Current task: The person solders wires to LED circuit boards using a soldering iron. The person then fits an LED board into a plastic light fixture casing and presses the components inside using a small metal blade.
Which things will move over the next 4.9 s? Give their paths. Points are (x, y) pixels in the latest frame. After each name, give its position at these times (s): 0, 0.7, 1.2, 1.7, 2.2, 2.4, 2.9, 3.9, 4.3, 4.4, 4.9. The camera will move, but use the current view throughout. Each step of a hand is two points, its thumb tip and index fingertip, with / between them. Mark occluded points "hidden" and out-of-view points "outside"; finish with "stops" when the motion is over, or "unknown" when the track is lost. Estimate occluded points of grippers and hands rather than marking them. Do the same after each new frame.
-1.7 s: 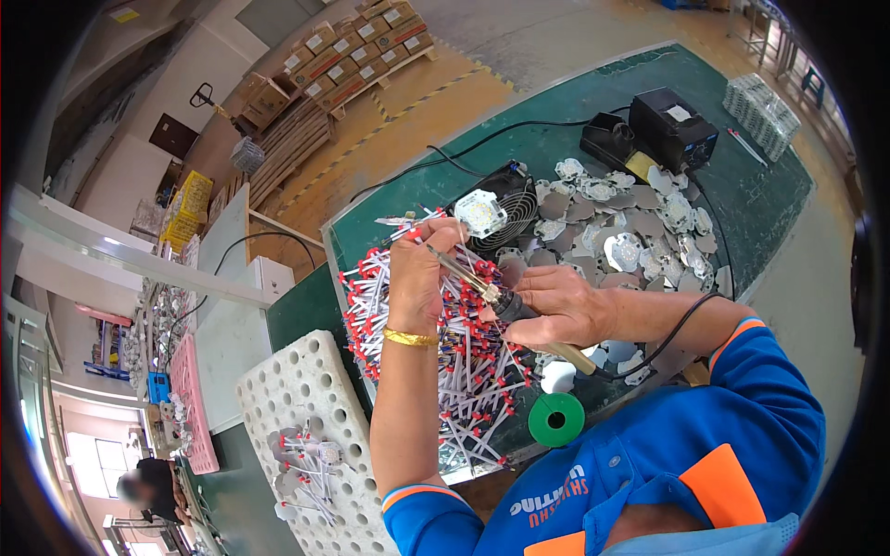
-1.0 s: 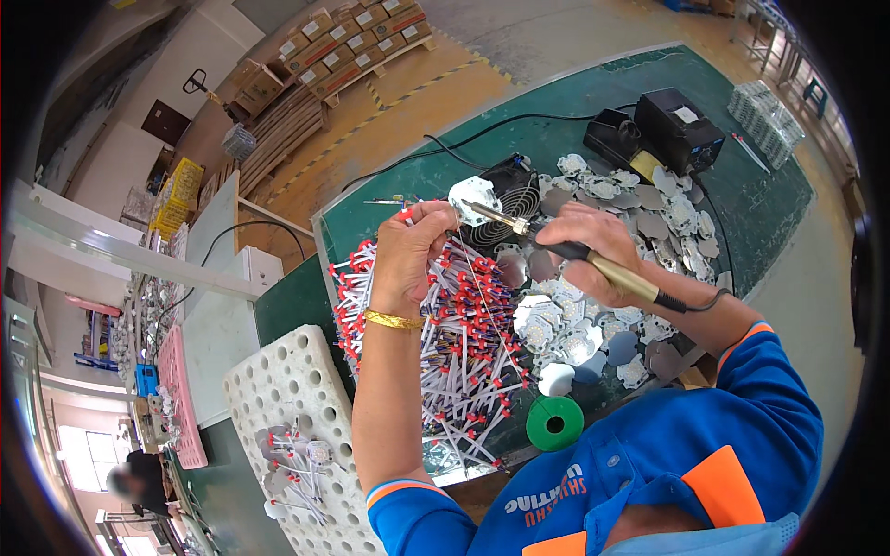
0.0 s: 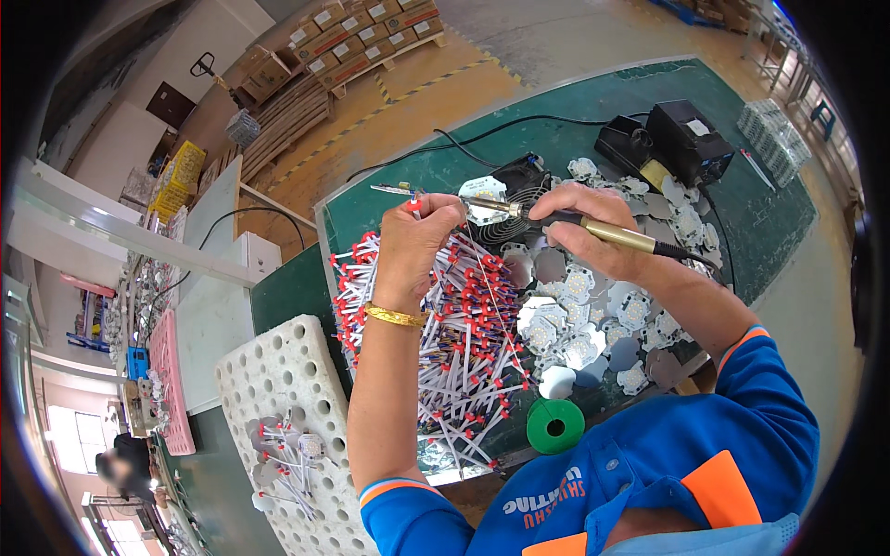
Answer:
soldering iron with gold handle: (578, 221) (576, 230) (576, 218) (567, 205) (578, 224) (576, 224) (570, 236) (598, 214) (608, 236) (600, 250) (582, 268)
white LED board with wire: (484, 199) (480, 201) (482, 205) (489, 202) (479, 199) (481, 199) (479, 199) (543, 229) (551, 263) (543, 279) (530, 297)
white LED board with wire: (396, 189) (391, 191) (400, 193) (408, 187) (397, 187) (399, 186) (400, 185) (415, 251) (450, 294) (448, 283) (473, 262)
left hand: (458, 208)/(463, 207) (458, 209)/(460, 206) (459, 213)/(460, 209) (468, 210)/(467, 207) (457, 208)/(458, 205) (458, 209)/(460, 204) (456, 207)/(458, 203) (517, 263)/(503, 243) (515, 288)/(503, 269) (516, 293)/(504, 270) (516, 305)/(509, 309)
right hand: (557, 234)/(541, 215) (554, 239)/(539, 228) (554, 228)/(537, 219) (543, 213)/(538, 197) (553, 235)/(539, 215) (553, 235)/(538, 217) (544, 236)/(532, 224) (550, 228)/(564, 203) (562, 264)/(574, 234) (555, 281)/(567, 248) (540, 294)/(547, 262)

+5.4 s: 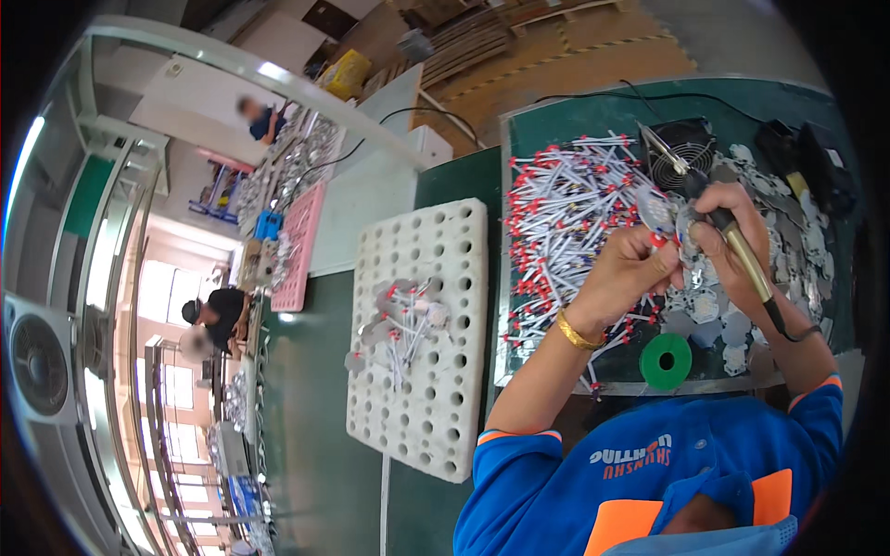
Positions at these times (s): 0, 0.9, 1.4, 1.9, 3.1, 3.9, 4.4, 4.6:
soldering iron with gold handle: (725, 225) (788, 241) (736, 310) (723, 305) (743, 281) (758, 279) (765, 278) (765, 276)
left hand: (673, 244)/(674, 264) (397, 332)/(388, 330) (598, 334)/(601, 315) (613, 230)/(610, 220) (618, 182)/(630, 186) (602, 223)/(600, 211) stops
right hand: (696, 230)/(703, 209) (767, 232)/(762, 215) (728, 320)/(728, 309) (718, 319)/(711, 309) (725, 289)/(732, 284) (722, 291)/(749, 273) stops

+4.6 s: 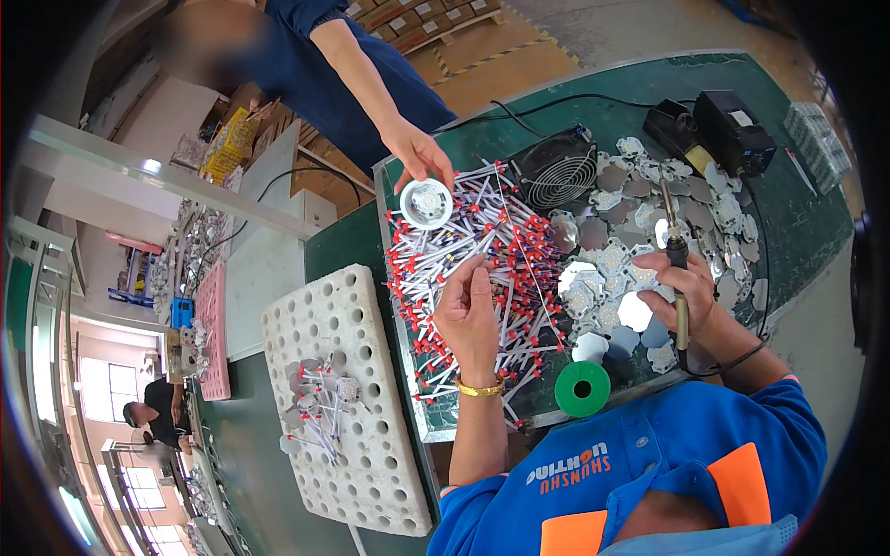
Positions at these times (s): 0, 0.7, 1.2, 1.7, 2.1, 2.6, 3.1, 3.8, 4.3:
soldering iron with gold handle: (680, 275) (676, 278) (654, 292) (622, 272) (559, 305) (535, 349) (530, 364) (527, 342) (530, 330)
round white light fixture casing: (426, 203) (436, 221) (444, 260) (479, 284) (479, 349) (472, 394) (465, 399) (469, 395) (476, 389)
left hand: (480, 270)/(480, 256) (421, 236)/(410, 228) (406, 251)/(409, 244) (428, 278)/(429, 259) (431, 337)/(432, 308) (469, 375)/(462, 343) (458, 382)/(453, 348) (460, 388)/(450, 350) (469, 386)/(453, 348)
right hand: (637, 296)/(663, 278) (638, 299)/(661, 282) (629, 313)/(638, 295) (583, 307)/(598, 284) (515, 343)/(521, 304) (506, 376)/(503, 352) (499, 381)/(493, 366) (496, 370)/(495, 345) (500, 359)/(500, 332)

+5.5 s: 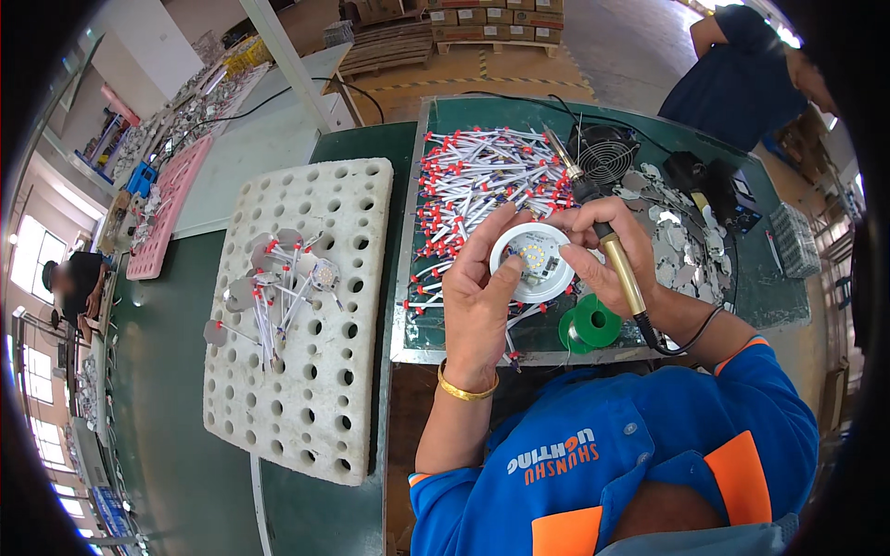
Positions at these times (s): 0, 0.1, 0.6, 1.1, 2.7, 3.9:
soldering iron with gold handle: (606, 236) (606, 235) (610, 235) (593, 235) (751, 242) (716, 194)
round white light fixture casing: (533, 261) (533, 261) (537, 264) (525, 270) (395, 261) (400, 249)
left hand: (527, 260)/(509, 207) (526, 260)/(508, 207) (527, 258)/(512, 215) (499, 266)/(482, 238) (397, 283)/(411, 248) (397, 265)/(406, 239)
right hand: (563, 249)/(580, 226) (563, 249)/(581, 226) (566, 250)/(580, 227) (556, 251)/(564, 219) (749, 224)/(743, 224) (707, 188)/(711, 185)

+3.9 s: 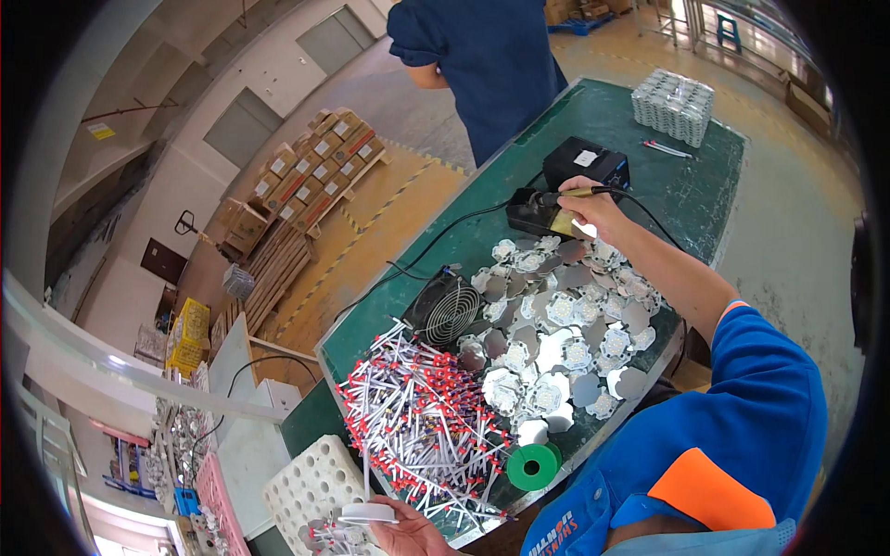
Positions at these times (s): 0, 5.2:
round white light fixture casing: (369, 514) outside

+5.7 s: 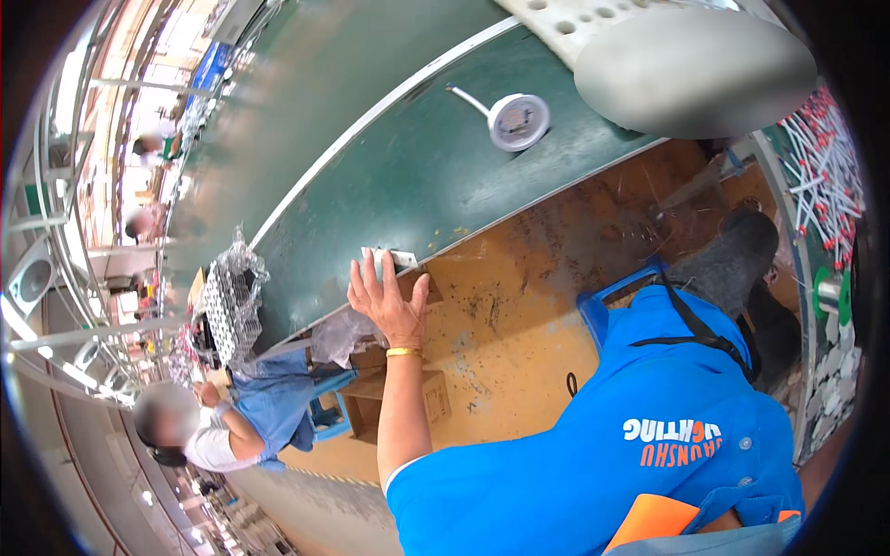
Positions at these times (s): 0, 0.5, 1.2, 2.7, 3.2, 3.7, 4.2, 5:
round white light fixture casing: (519, 122) (519, 122) (519, 122) (813, 203) hidden hidden hidden hidden
small metal blade: (392, 257) (622, 288) (820, 261) hidden hidden hidden hidden hidden
left hand: (410, 272)/(393, 255) (598, 296)/(602, 290) (816, 239)/(822, 250) (839, 302)/(821, 161) unknown

